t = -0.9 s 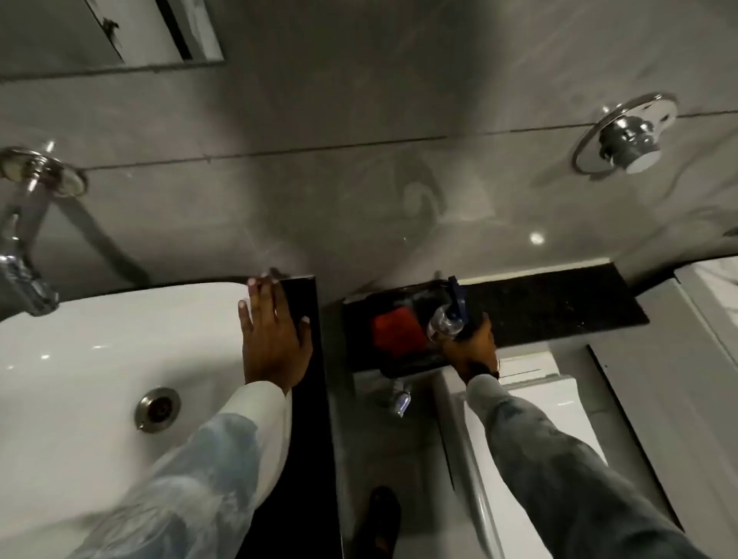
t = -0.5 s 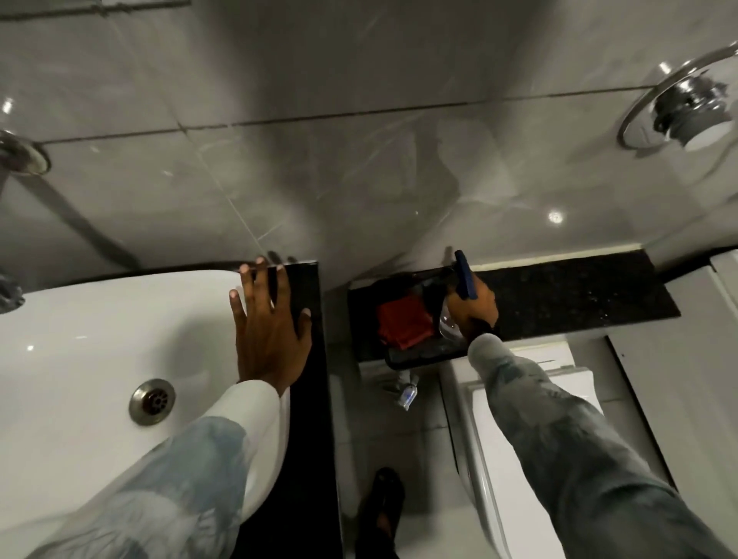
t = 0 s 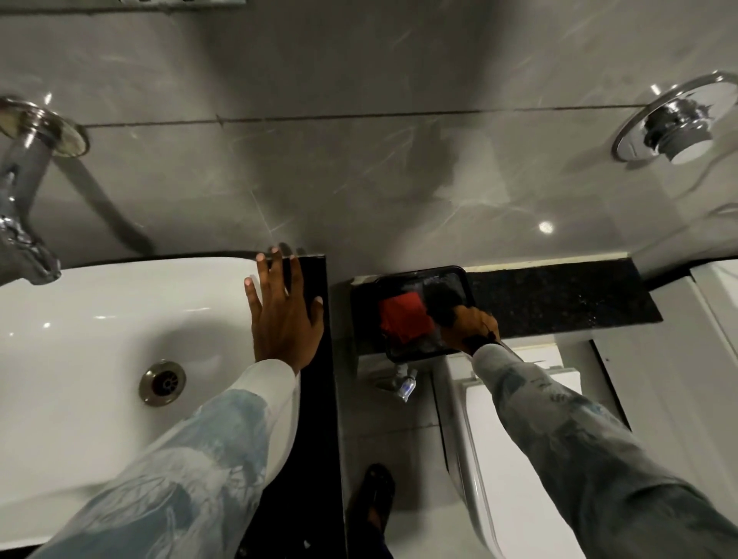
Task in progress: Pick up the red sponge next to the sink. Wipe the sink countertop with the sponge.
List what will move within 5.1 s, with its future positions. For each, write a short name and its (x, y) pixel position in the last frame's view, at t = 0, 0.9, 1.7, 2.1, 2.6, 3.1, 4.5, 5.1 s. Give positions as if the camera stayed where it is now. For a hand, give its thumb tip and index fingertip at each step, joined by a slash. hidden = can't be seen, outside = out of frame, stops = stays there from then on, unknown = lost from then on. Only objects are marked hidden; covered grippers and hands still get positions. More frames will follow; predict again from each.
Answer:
red sponge cloth: (405, 317) (405, 317) (410, 315) (401, 325) (392, 419) outside (281, 544) (159, 556)
left hand: (318, 297)/(291, 257) (318, 298)/(294, 259) (395, 308)/(387, 299) (385, 315)/(377, 314) (372, 422)/(365, 409) outside/(282, 555) outside/(275, 515) outside/(149, 529)
right hand: (444, 324)/(452, 325) (444, 298)/(461, 294) (419, 323)/(420, 330) (405, 330)/(408, 334) (399, 410)/(411, 421) outside (234, 433)/(241, 373) (168, 462)/(198, 389)

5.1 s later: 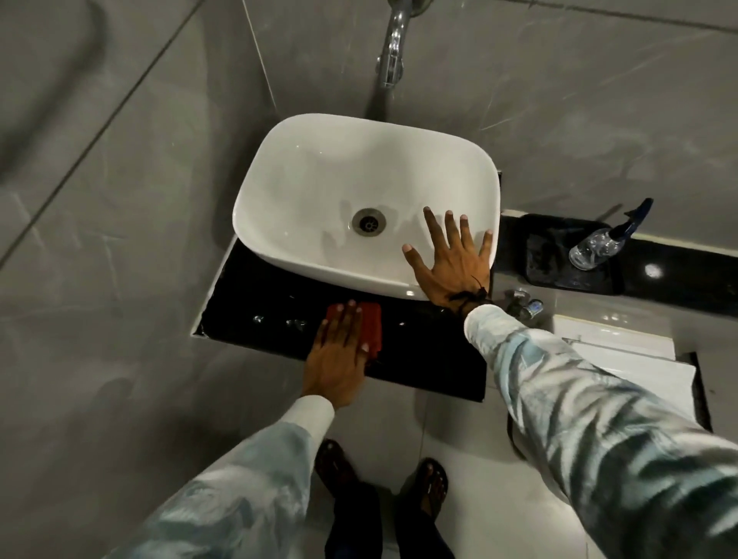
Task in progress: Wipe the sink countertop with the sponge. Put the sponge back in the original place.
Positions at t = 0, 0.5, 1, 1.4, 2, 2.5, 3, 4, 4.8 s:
red sponge cloth: (355, 328) (332, 342) (297, 339) (224, 335) (244, 324) (388, 362) (388, 370) (565, 300) (549, 245)
left hand: (361, 344)/(352, 309) (339, 360)/(328, 325) (304, 358)/(292, 324) (243, 352)/(220, 329) (257, 340)/(237, 313) (400, 382)/(389, 344) (381, 384)/(372, 386) (551, 293)/(532, 283) (535, 235)/(523, 230)
right hand: (408, 246)/(430, 210) (409, 247)/(433, 211) (410, 248)/(436, 213) (409, 247)/(435, 212) (409, 247)/(435, 213) (419, 256)/(444, 226) (399, 362)/(405, 328) (581, 306)/(588, 315) (572, 257)/(570, 260)

